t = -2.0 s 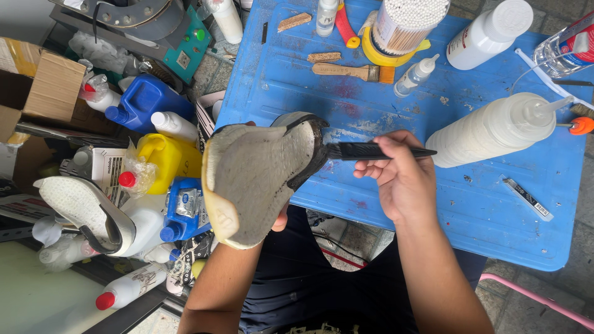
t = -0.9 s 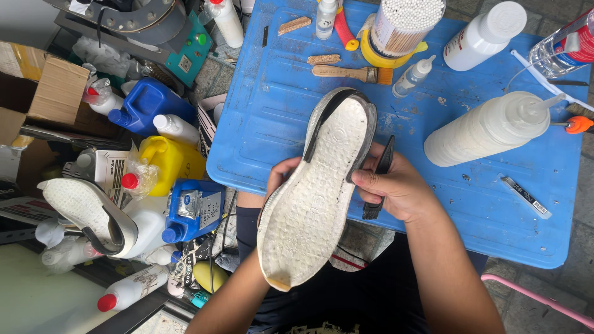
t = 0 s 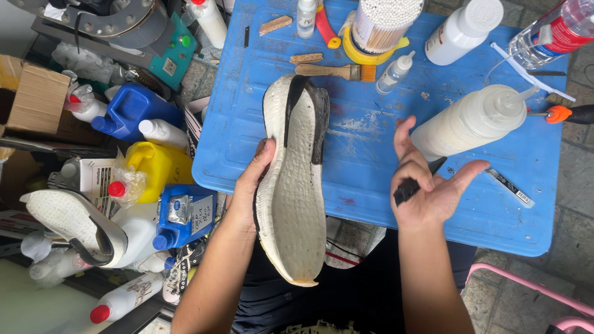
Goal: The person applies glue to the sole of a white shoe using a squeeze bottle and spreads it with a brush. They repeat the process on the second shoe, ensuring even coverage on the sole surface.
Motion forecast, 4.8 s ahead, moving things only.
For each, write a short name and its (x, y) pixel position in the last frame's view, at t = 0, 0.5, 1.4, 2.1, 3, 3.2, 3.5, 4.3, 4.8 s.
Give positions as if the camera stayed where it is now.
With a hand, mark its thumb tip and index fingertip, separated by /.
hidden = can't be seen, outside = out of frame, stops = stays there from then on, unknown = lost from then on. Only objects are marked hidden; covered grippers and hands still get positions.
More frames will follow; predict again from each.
white shoe sole with black heel trim: (293, 178) (286, 184) (302, 192) (299, 190) (294, 181) (293, 180) (291, 177) (301, 180) (300, 188)
black glue brush: (420, 181) (458, 159) (442, 155) (439, 162) (434, 181) (431, 184) (430, 187) (411, 183) (413, 216)
large white squeeze bottle: (469, 122) (469, 116) (424, 113) (421, 122) (412, 144) (409, 147) (403, 150) (430, 127) (477, 124)
left hand: (269, 141)/(293, 135) (263, 145)/(295, 143) (282, 154)/(293, 140) (276, 151)/(293, 140) (269, 142)/(296, 135) (269, 141)/(302, 137) (267, 140)/(304, 137) (278, 142)/(311, 139) (285, 139)/(319, 140)
right hand: (498, 162)/(420, 119) (506, 133)/(471, 114) (419, 122)/(444, 110) (420, 129)/(430, 120) (415, 154)/(425, 140) (415, 159)/(428, 140) (410, 162)/(420, 146) (453, 131)/(407, 126) (483, 179)/(420, 177)

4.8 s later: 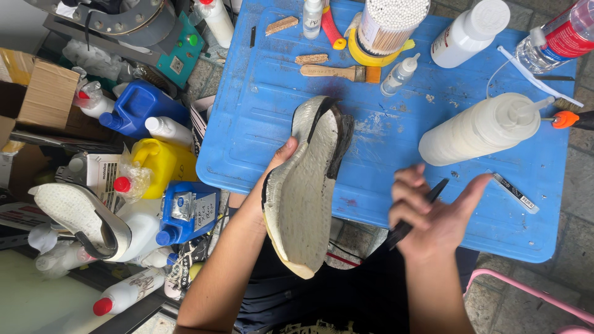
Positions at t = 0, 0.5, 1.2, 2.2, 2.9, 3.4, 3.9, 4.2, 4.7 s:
white shoe sole with black heel trim: (304, 186) (313, 190) (322, 193) (327, 192) (325, 188) (324, 186) (323, 184) (323, 184) (319, 180)
black glue brush: (417, 215) (405, 132) (384, 130) (380, 140) (383, 137) (380, 134) (386, 134) (387, 136) (374, 145)
left hand: (292, 136)/(325, 138) (302, 145)/(315, 140) (308, 151)/(311, 140) (319, 161)/(304, 139) (316, 161)/(299, 134) (317, 162)/(298, 130) (315, 159)/(297, 129) (314, 159)/(297, 127) (307, 157)/(295, 126)
right hand: (488, 180)/(425, 176) (402, 124)/(400, 120) (374, 125)/(375, 120) (366, 132)/(370, 128) (374, 128)/(376, 126) (370, 126)/(372, 122) (376, 124)/(378, 122) (377, 127)/(381, 124) (363, 139)/(364, 134)

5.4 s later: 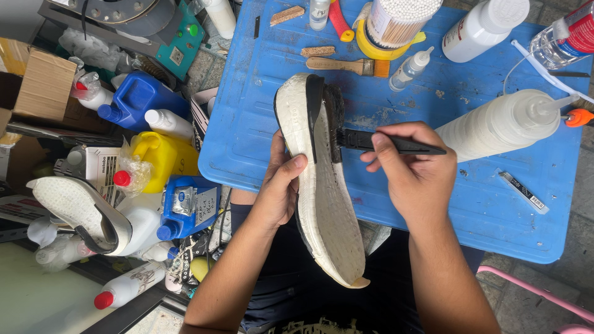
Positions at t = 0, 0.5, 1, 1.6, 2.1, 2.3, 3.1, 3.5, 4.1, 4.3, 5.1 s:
white shoe sole with black heel trim: (320, 179) (320, 178) (318, 177) (320, 178) (322, 171) (322, 170) (299, 145) (285, 131) (290, 137) (301, 143) (302, 156)
black glue brush: (389, 144) (389, 146) (388, 150) (389, 139) (371, 160) (375, 162) (461, 188) (439, 195) (448, 181) (465, 174) (464, 177)
large white squeeze bottle: (497, 125) (497, 125) (497, 125) (497, 125) (497, 125) (497, 125) (497, 125) (497, 125) (462, 135) (476, 130) (481, 126)
left hand: (301, 158)/(295, 124) (296, 157)/(299, 122) (294, 157)/(299, 122) (294, 158)/(300, 123) (296, 162)/(303, 126) (294, 159)/(302, 127) (266, 143)/(290, 118) (248, 132)/(285, 114) (254, 137)/(289, 121) (265, 139)/(300, 126) (302, 187)/(278, 132)
right hand: (378, 136)/(377, 132) (377, 140)/(377, 138) (374, 145)/(375, 141) (377, 134)/(379, 127) (356, 159)/(363, 146) (358, 158)/(365, 143) (518, 185)/(462, 186) (527, 168)/(442, 147) (510, 143)/(465, 134) (495, 155)/(462, 130) (531, 137)/(477, 133)

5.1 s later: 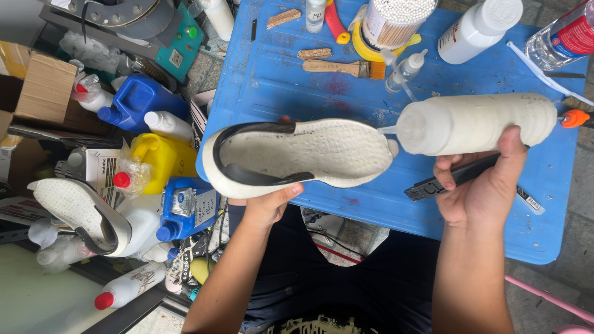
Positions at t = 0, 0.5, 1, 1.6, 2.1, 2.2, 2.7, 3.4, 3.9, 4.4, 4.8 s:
white shoe sole with black heel trim: (299, 157) (300, 172) (301, 174) (300, 171) (300, 169) (300, 169) (297, 161) (290, 151) (284, 145) (281, 141) (280, 139)
black glue brush: (459, 175) (475, 167) (464, 170) (463, 175) (467, 178) (469, 181) (472, 193) (480, 202) (482, 212) (486, 216) (437, 196)
large white squeeze bottle: (473, 124) (442, 128) (422, 134) (425, 140) (428, 142) (430, 145) (432, 159) (441, 169) (440, 180) (440, 187) (421, 168)
left hand: (299, 187)/(276, 133) (262, 155)/(303, 145) (267, 155)/(304, 145) (265, 151)/(303, 139) (265, 152)/(303, 141) (264, 151)/(304, 140) (260, 148)/(299, 133) (251, 141)/(291, 122) (247, 137)/(288, 114) (245, 134)/(286, 111) (246, 136)/(285, 106)
right hand: (522, 134)/(471, 132) (448, 160)/(450, 126) (422, 165)/(435, 136) (426, 165)/(436, 145) (429, 168)/(435, 150) (431, 172)/(438, 152) (435, 185)/(442, 165) (443, 195)/(449, 176) (446, 206)/(459, 168) (445, 213)/(466, 166) (438, 185)/(425, 159)

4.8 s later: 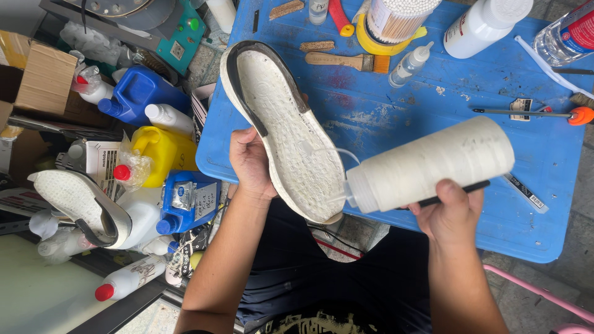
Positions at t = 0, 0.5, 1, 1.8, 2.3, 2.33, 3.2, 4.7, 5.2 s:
white shoe sole with black heel trim: (285, 133) (295, 136) (309, 146) (313, 151) (314, 149) (314, 149) (313, 149) (297, 136) (292, 133)
black glue brush: (445, 196) (400, 185) (439, 176) (411, 146) (387, 143) (390, 143) (398, 152) (419, 155) (421, 150)
large white squeeze bottle: (430, 166) (396, 132) (482, 113) (489, 113) stops
left hand: (250, 128)/(291, 98) (259, 129)/(299, 113) (271, 124)/(316, 122) (282, 129)/(314, 119) (285, 128)/(316, 120) (286, 128)/(316, 120) (279, 129)/(314, 119) (257, 134)/(295, 111) (252, 136)/(287, 112)
right hand: (448, 185)/(434, 157) (452, 131)/(402, 124) (490, 125)/(442, 116) (418, 140)/(408, 134) (370, 139)/(376, 131) (372, 138)/(377, 130) (381, 148)/(386, 141) (403, 150)/(406, 144) (409, 142)/(408, 138)

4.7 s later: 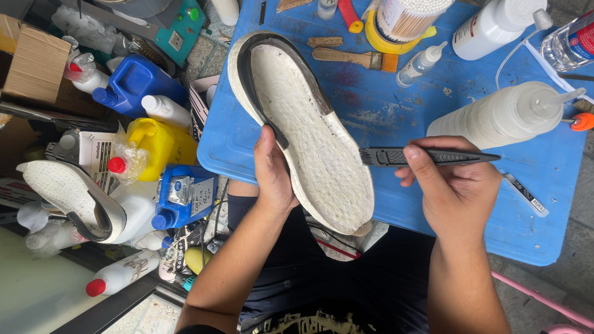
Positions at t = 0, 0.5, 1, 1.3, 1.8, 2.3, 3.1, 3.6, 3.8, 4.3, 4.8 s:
white shoe sole with black heel trim: (303, 134) (297, 130) (293, 129) (285, 126) (278, 123) (274, 123) (272, 123) (276, 123) (278, 123) (272, 123) (258, 144)
black glue brush: (428, 157) (430, 151) (420, 158) (428, 155) (428, 159) (429, 167) (421, 165) (414, 165) (410, 166) (418, 160) (414, 173)
left hand: (262, 131)/(301, 108) (258, 132)/(292, 109) (253, 132)/(286, 108) (248, 139)/(274, 107) (244, 146)/(266, 108) (240, 147)/(263, 108) (238, 147)/(263, 109) (237, 143)/(263, 107) (237, 141)/(265, 107) (237, 145)/(262, 108) (262, 191)/(256, 151)
right hand: (411, 151)/(415, 145) (418, 143)/(417, 139) (404, 153)/(406, 148) (414, 148)/(415, 145) (414, 152)/(415, 149) (415, 162)/(417, 157) (410, 171)/(414, 160) (408, 173)/(416, 160) (404, 174)/(412, 161) (408, 163)/(419, 153) (396, 161)/(411, 166)

